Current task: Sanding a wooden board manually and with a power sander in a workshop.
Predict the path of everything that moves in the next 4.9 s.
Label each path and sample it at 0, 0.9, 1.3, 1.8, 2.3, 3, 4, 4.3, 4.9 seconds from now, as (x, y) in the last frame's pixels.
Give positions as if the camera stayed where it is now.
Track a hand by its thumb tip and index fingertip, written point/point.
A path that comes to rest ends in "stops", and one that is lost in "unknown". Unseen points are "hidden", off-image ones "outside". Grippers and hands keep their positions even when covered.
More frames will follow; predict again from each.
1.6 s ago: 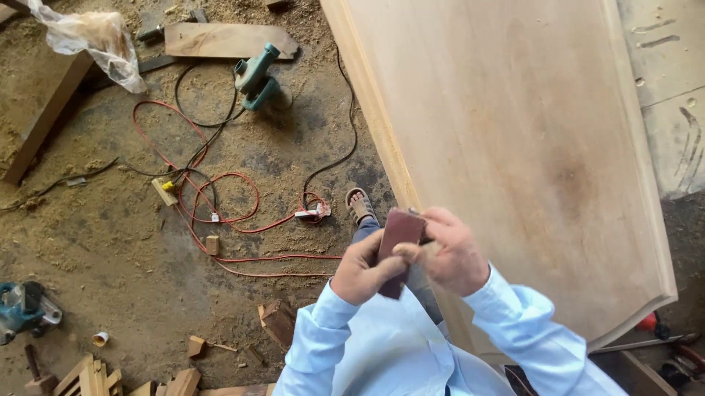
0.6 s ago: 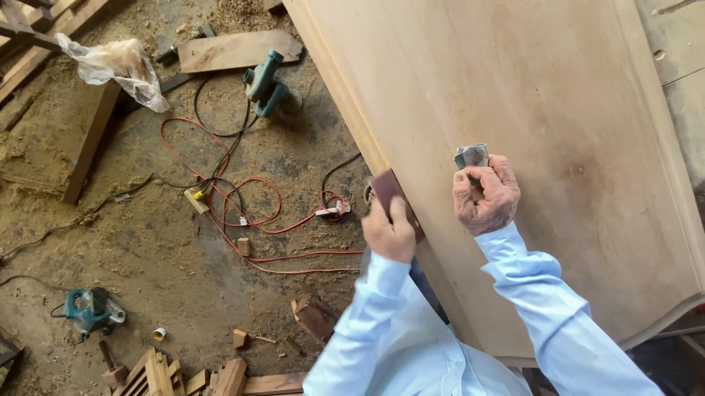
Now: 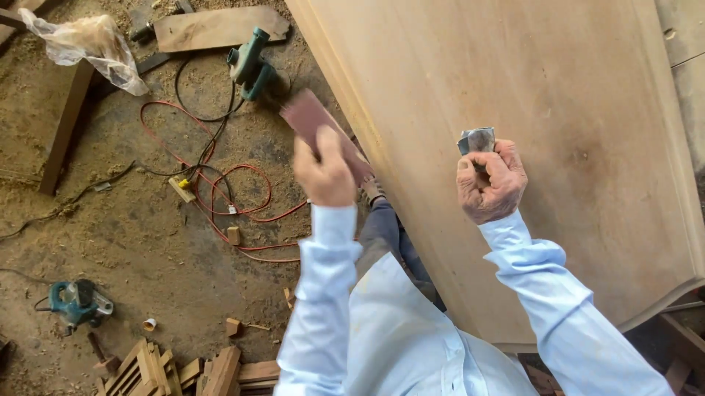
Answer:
maroon sandpaper block: (325, 136) (326, 45) (491, 238) (455, 275) (476, 151) (475, 154) (469, 160) stops
folded blue-gray sandpaper: (477, 142) (481, 140) (477, 204) (392, 220) (366, 143) (396, 193) (365, 150) outside (376, 128)
left hand: (330, 126)/(335, 128) (347, 67)/(354, 82) (465, 212)/(451, 193) (399, 217)/(401, 218) (373, 138)/(366, 153) (395, 174)/(383, 200) (358, 128)/(350, 157) outside (334, 111)/(342, 109)
right hand: (466, 157)/(467, 162) (483, 165)/(470, 154) (486, 199)/(479, 210) (431, 251)/(420, 255) (473, 125)/(473, 130) (471, 138)/(469, 136) (464, 146)/(468, 146) stops

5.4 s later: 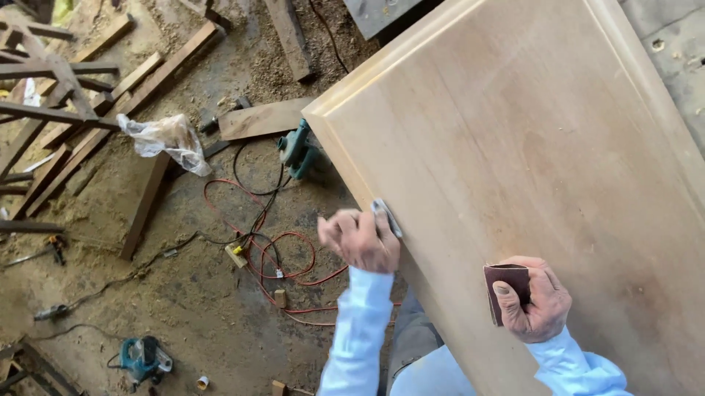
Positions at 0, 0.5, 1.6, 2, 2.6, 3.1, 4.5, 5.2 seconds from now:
maroon sandpaper block: (506, 291) (505, 291) (506, 283) (515, 280) (514, 282) (509, 282) (491, 256) (321, 37)
folded blue-gray sandpaper: (386, 218) (341, 138) (449, 318) outside outside (444, 290) (338, 52) (407, 73)
left hand: (373, 200)/(370, 211) (336, 130)/(333, 139) (449, 319)/(442, 322) outside outside (442, 278)/(425, 299) (337, 67)/(323, 65) (308, 56)/(319, 35)
right hand: (501, 280)/(504, 276) (498, 279)/(503, 276) (503, 268)/(511, 266) (505, 266)/(520, 266) (508, 262)/(522, 264) (508, 261)/(518, 266) (494, 235)/(489, 224) (398, 76)/(392, 93)

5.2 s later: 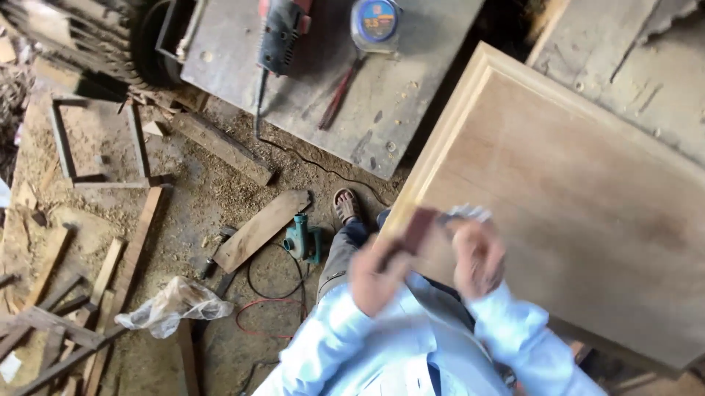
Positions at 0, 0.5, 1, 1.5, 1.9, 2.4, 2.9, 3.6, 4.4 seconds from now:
maroon sandpaper block: (410, 238) (390, 219) (388, 253) (375, 232) (382, 223) (403, 175) (418, 145) (375, 244) (390, 216)
folded blue-gray sandpaper: (467, 216) (549, 152) (548, 152) (550, 149) (548, 149) stops
left hand: (409, 255)/(409, 238) (388, 236)/(388, 214) (383, 261)/(393, 239) (385, 245)/(390, 226) (383, 231)/(396, 211) (404, 190)/(421, 169) (408, 167)/(428, 139) (377, 249)/(391, 230) (395, 217)/(407, 203)
right hand: (465, 223)/(463, 232) (506, 161)/(537, 145) (509, 160)/(539, 145) (511, 159)/(540, 145) (511, 159)/(537, 144) stops

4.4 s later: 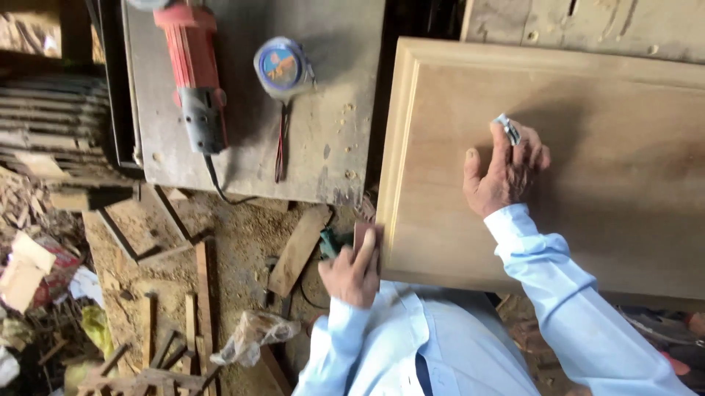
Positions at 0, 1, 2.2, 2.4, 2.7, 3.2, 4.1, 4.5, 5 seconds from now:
maroon sandpaper block: (367, 245) (379, 236) (374, 250) (381, 185) (398, 78) (381, 201) (387, 247) (378, 255) (377, 265)
left hand: (374, 243)/(378, 227) (385, 236)/(387, 217) (380, 246)/(381, 228) (384, 182)/(391, 156) (404, 80)/(389, 34) (390, 213)/(366, 185) (388, 245)/(386, 251) (384, 251)/(379, 255) (383, 265)/(376, 270)

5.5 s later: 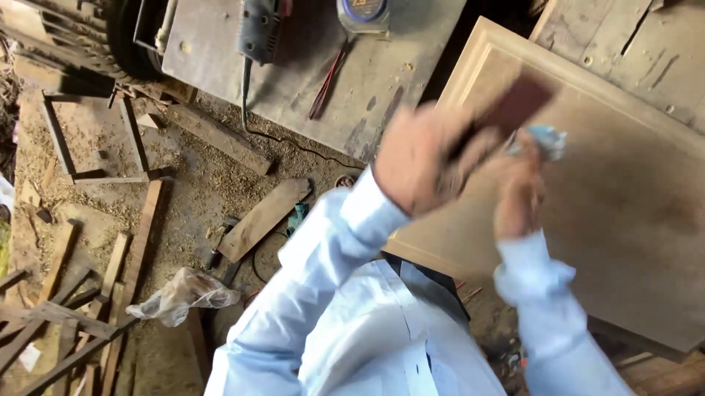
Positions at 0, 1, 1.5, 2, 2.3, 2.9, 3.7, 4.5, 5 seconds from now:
maroon sandpaper block: (501, 119) (515, 157) (512, 155) (508, 152) (514, 155) (507, 155) (503, 150) stops
folded blue-gray sandpaper: (540, 143) (384, 195) (382, 227) (390, 203) (386, 227) (421, 159) (410, 135) (466, 55) (446, 103)
left hand: (496, 135)/(485, 123) (388, 200)/(375, 207) (379, 221)/(378, 216) (390, 206)/(388, 200) (382, 218)/(382, 217) (412, 169)/(410, 165) (407, 145)/(411, 120) (471, 65)/(451, 64) (455, 111)/(445, 99)
right hand: (519, 172)/(523, 138) (506, 149)/(517, 151) (501, 149)/(517, 152) (500, 148)/(516, 154) (501, 148)/(519, 154) (498, 150)/(515, 156) stops

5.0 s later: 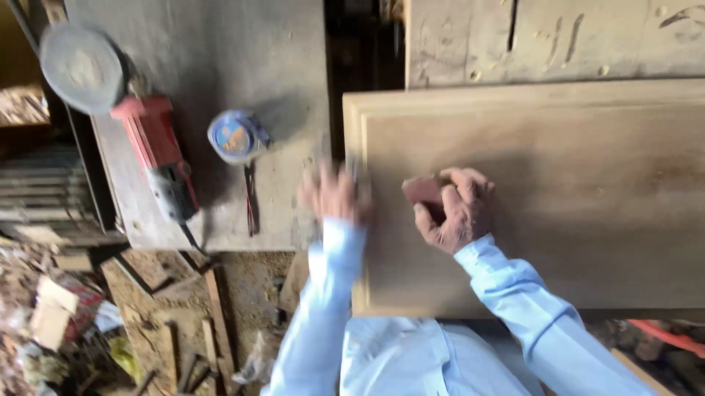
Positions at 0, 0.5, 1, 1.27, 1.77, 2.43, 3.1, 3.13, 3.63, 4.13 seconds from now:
folded blue-gray sandpaper: (355, 176) (361, 334) (361, 288) (369, 268) (368, 254) (364, 283) (347, 343) (337, 335) (359, 126) (360, 131)
left hand: (367, 180)/(353, 173) (360, 323)/(352, 336) (366, 294)/(362, 297) (366, 273)/(363, 278) (368, 259)/(363, 271) (354, 285)/(358, 273) (342, 333)/(339, 335) (340, 325)/(338, 334) (366, 155)/(349, 137) (362, 145)/(350, 127)

